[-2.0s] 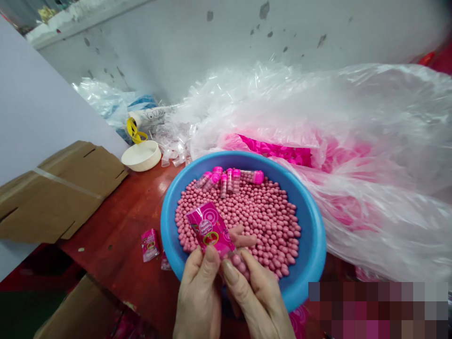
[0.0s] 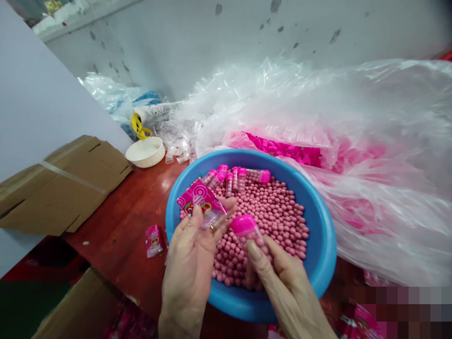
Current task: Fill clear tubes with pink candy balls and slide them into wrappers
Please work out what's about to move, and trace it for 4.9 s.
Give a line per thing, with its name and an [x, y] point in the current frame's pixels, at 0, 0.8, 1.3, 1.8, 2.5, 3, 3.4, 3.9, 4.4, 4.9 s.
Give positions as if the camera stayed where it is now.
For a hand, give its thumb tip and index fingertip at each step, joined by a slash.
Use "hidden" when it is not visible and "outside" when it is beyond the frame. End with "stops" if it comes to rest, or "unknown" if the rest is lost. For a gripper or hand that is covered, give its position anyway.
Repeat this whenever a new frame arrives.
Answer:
clear candy tube with pink cap: [251, 240] [246, 236] [242, 233] [242, 233] [242, 233] [233, 231] [244, 237] [232, 248] [237, 248] [239, 252]
pink printed wrapper sleeve: [202, 203] [219, 231] [215, 235] [221, 237] [204, 231] [198, 230] [197, 229] [197, 231] [204, 224] [208, 219]
left hand: [202, 202]/[221, 200] [205, 211]/[224, 201] [206, 211]/[226, 207] [204, 210]/[225, 208] [188, 208]/[206, 200] [186, 209]/[199, 202] [186, 209]/[197, 202] [185, 209]/[201, 204] [203, 210]/[212, 201] [211, 208]/[227, 208]
right hand: [245, 241]/[238, 262] [239, 230]/[232, 253] [219, 254]/[216, 254] [238, 247]/[240, 268] [254, 237]/[257, 245] [248, 234]/[239, 229] [243, 247]/[247, 237] [223, 260]/[230, 250] [235, 258]/[240, 239] [232, 265]/[239, 246]

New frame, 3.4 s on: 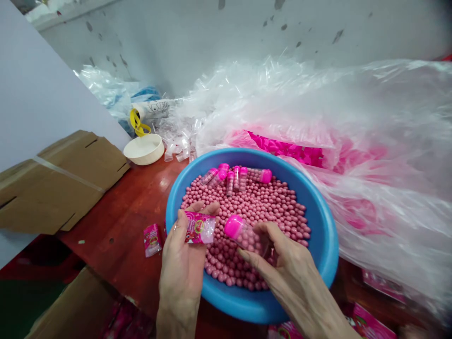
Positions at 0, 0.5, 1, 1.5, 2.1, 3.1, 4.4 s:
clear candy tube with pink cap: [247, 236] [236, 248] [241, 248] [242, 252] [244, 259] [247, 265] [264, 271]
pink printed wrapper sleeve: [198, 228] [199, 230] [207, 224] [210, 218] [213, 223] [246, 237] [255, 247]
left hand: [188, 208]/[199, 200] [187, 208]/[204, 203] [205, 209]/[215, 200] [214, 207]/[231, 208] [218, 213]/[235, 215] [237, 230]/[233, 233] [237, 240]/[238, 234]
right hand: [245, 247]/[250, 236] [226, 260]/[233, 250] [238, 258]/[243, 239] [236, 266]/[242, 246] [239, 272]/[246, 249] [232, 261]/[231, 253] [271, 223]/[272, 252]

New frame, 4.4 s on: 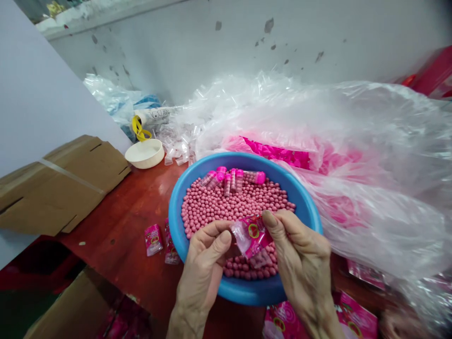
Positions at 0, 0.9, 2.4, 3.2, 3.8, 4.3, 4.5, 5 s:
clear candy tube with pink cap: [259, 258] [259, 258] hidden hidden [251, 229] [280, 212] [278, 214] [267, 232]
pink printed wrapper sleeve: [251, 234] [247, 231] [238, 233] [235, 237] [232, 235] [236, 236] [235, 235] [238, 251]
left hand: [235, 229]/[236, 225] [236, 229]/[237, 226] [222, 229]/[217, 221] [222, 241]/[211, 229] [219, 239]/[207, 229] [223, 242]/[212, 229] [224, 241]/[214, 229] [235, 246]/[234, 232]
right hand: [264, 214]/[265, 239] [262, 226]/[265, 227] [251, 232]/[242, 217] [251, 248]/[239, 225] [253, 230]/[250, 231] [293, 214]/[288, 201] [287, 215]/[282, 201] [277, 221]/[267, 209]

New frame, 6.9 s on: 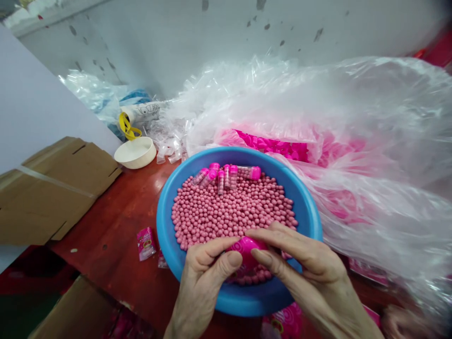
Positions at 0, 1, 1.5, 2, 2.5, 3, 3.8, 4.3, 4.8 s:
clear candy tube with pink cap: [246, 254] [242, 252] [245, 252] [244, 252] [244, 246] [245, 250] [240, 254] [241, 249] [231, 247]
pink printed wrapper sleeve: [244, 259] [240, 257] [243, 263] [239, 258] [238, 252] [240, 252] [238, 258] [237, 252] [228, 249]
left hand: [241, 252]/[246, 235] [231, 244]/[241, 232] [232, 246]/[238, 256] [247, 252]/[239, 241] [246, 251]/[233, 235] [261, 272]/[243, 234] [236, 248]/[247, 235] [249, 264]/[235, 234] [234, 248]/[232, 241]
right hand: [255, 250]/[241, 234] [250, 245]/[238, 232] [251, 243]/[241, 234] [251, 240]/[243, 230] [253, 228]/[249, 226] [253, 231]/[258, 232] [244, 241]/[234, 240] [259, 230]/[254, 232] [247, 235]/[241, 234]

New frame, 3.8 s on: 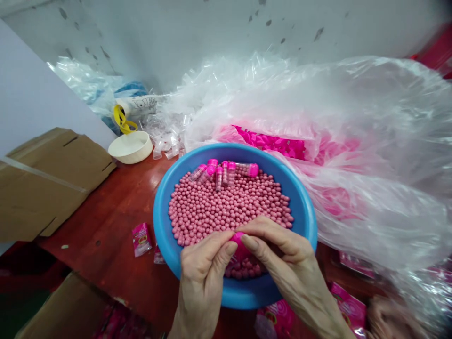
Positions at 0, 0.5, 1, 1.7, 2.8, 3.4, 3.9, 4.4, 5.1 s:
clear candy tube with pink cap: [239, 248] [240, 244] [230, 241] [236, 247] [236, 255] [235, 254] [232, 254] [238, 250] [249, 254]
pink printed wrapper sleeve: [237, 252] [236, 246] [227, 243] [235, 253] [233, 262] [233, 259] [230, 257] [236, 254] [248, 259]
left hand: [235, 242]/[246, 229] [247, 258]/[234, 229] [232, 243]/[230, 236] [238, 239]/[250, 233] [229, 241]/[232, 255] [226, 236]/[232, 251] [236, 255]/[246, 259] [234, 240]/[254, 244] [237, 256]/[254, 240]
right hand: [243, 236]/[233, 235] [258, 225]/[253, 227] [246, 230]/[241, 228] [241, 237]/[234, 234] [244, 241]/[235, 238] [240, 243]/[232, 244] [243, 241]/[238, 237] [238, 253]/[240, 238] [246, 250]/[245, 241]

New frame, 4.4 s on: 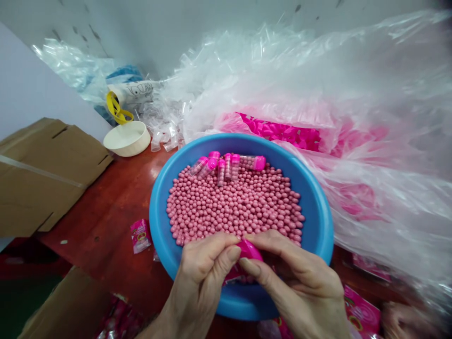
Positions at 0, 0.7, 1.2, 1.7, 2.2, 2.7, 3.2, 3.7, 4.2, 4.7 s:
clear candy tube with pink cap: [244, 258] [256, 264] [260, 289] [262, 290] [260, 279] [254, 280] [250, 269] [243, 281] [237, 272] [245, 275]
pink printed wrapper sleeve: [241, 263] [255, 271] [256, 303] [259, 310] [258, 292] [254, 301] [250, 283] [247, 295] [241, 284] [251, 287]
left hand: [238, 247]/[262, 252] [243, 265]/[263, 249] [259, 282]/[275, 265] [279, 315]/[260, 253] [273, 295]/[251, 244] [277, 291]/[251, 250] [266, 266]/[252, 234] [245, 259]/[238, 259] [249, 263]/[235, 244] [254, 263]/[252, 260]
right hand: [243, 261]/[246, 245] [252, 258]/[252, 249] [275, 259]/[262, 254] [285, 268]/[268, 258] [292, 252]/[272, 251] [272, 264]/[266, 268] [299, 264]/[286, 271] [260, 279]/[246, 266] [253, 260]/[244, 265] [260, 262]/[253, 272]

